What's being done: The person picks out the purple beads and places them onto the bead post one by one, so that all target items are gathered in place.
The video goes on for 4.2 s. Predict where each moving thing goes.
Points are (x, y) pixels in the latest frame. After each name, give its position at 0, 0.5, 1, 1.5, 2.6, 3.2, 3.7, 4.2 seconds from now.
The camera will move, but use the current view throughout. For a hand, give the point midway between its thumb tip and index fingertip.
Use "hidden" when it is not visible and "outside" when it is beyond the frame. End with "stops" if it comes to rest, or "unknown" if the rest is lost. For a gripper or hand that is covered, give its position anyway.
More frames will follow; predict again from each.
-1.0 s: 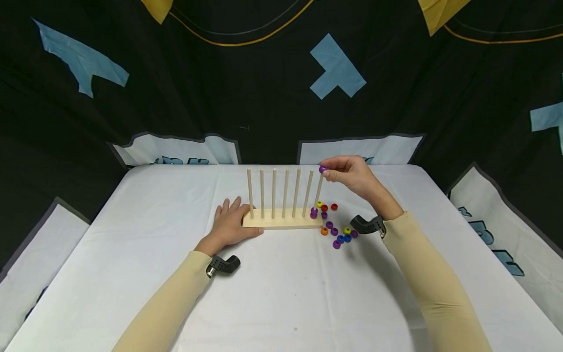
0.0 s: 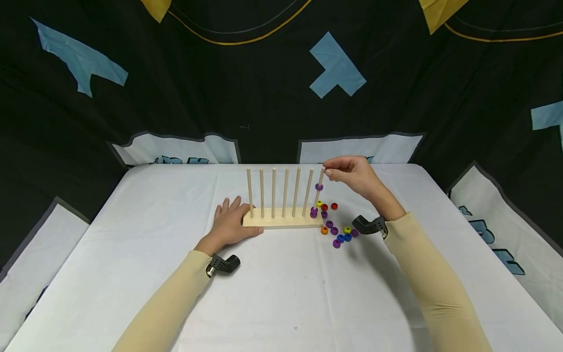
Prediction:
right hand: (318, 169) (321, 171) (327, 180) (335, 194) (348, 228) stops

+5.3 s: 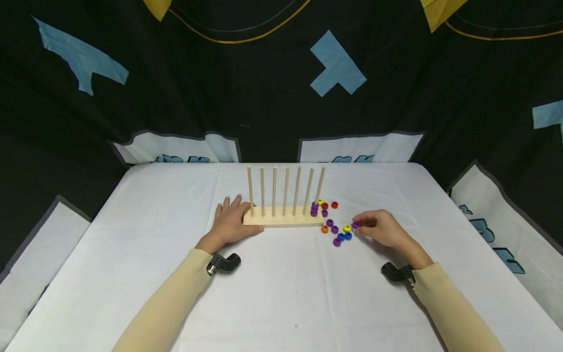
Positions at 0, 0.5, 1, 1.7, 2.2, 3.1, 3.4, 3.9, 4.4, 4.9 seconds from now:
purple bead: (355, 225) (355, 221) (352, 205) (346, 183) (339, 168) (328, 161) (326, 161) (324, 162) (324, 166) (323, 167)
right hand: (347, 226) (346, 220) (343, 206) (337, 184) (331, 169) (319, 162) (317, 162) (316, 164) stops

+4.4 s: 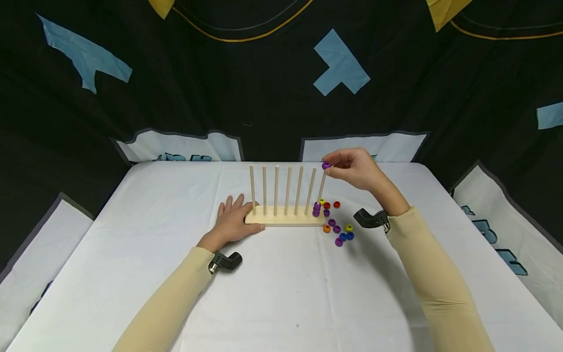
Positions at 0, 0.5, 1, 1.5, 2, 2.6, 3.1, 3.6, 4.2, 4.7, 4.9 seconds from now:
purple bead: (326, 165) (326, 167) (325, 169) (318, 202) stops
right hand: (318, 167) (317, 168) (319, 169) (321, 168) (324, 175) (325, 186) (323, 192) (324, 194) (322, 203) (320, 209) (319, 211)

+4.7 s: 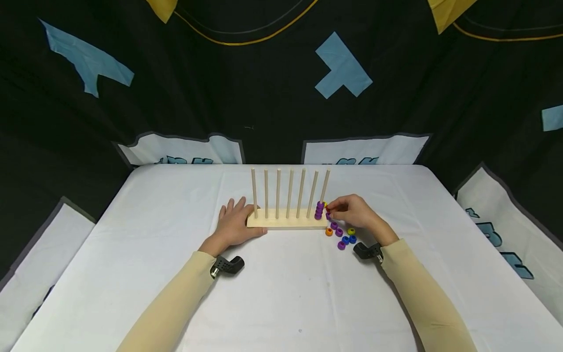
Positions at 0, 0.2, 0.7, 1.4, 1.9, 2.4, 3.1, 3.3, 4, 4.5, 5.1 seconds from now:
purple bead: (328, 216) (328, 216) (329, 216) (329, 215) (329, 214) (333, 207) (335, 193) (335, 188) (336, 168) (335, 165) (331, 165)
right hand: (322, 212) (321, 214) (321, 216) (320, 216) (321, 215) (325, 208) (326, 194) (327, 189) (328, 169) (327, 166) (324, 165)

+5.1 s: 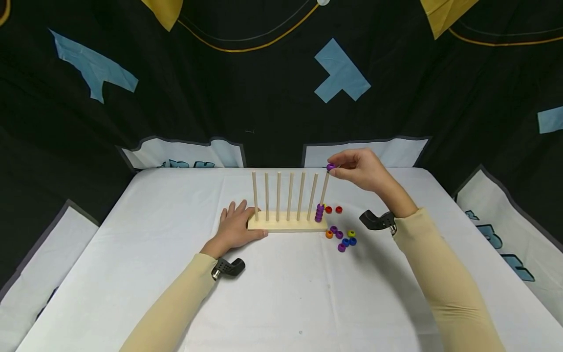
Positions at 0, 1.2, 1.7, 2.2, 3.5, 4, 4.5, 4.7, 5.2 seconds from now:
purple bead: (330, 167) (327, 172) (320, 203) stops
right hand: (323, 167) (320, 173) (323, 173) (329, 182) (329, 217) (335, 226) (333, 230) stops

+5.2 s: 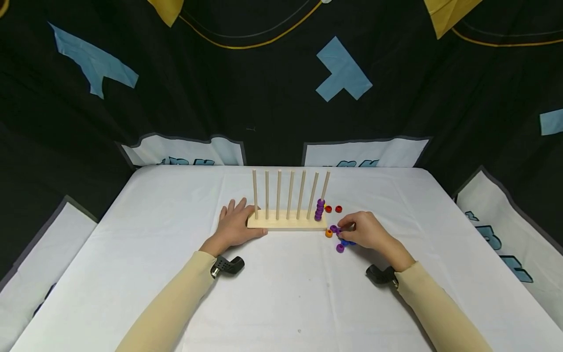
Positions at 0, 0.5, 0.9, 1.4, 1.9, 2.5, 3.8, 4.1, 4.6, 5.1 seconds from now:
purple bead: (339, 232) (341, 231) (341, 230) (343, 223) (344, 216) (341, 206) (331, 165) (329, 168) stops
right hand: (332, 231) (333, 232) (333, 232) (334, 223) (334, 218) (333, 205) (323, 166) (322, 168) stops

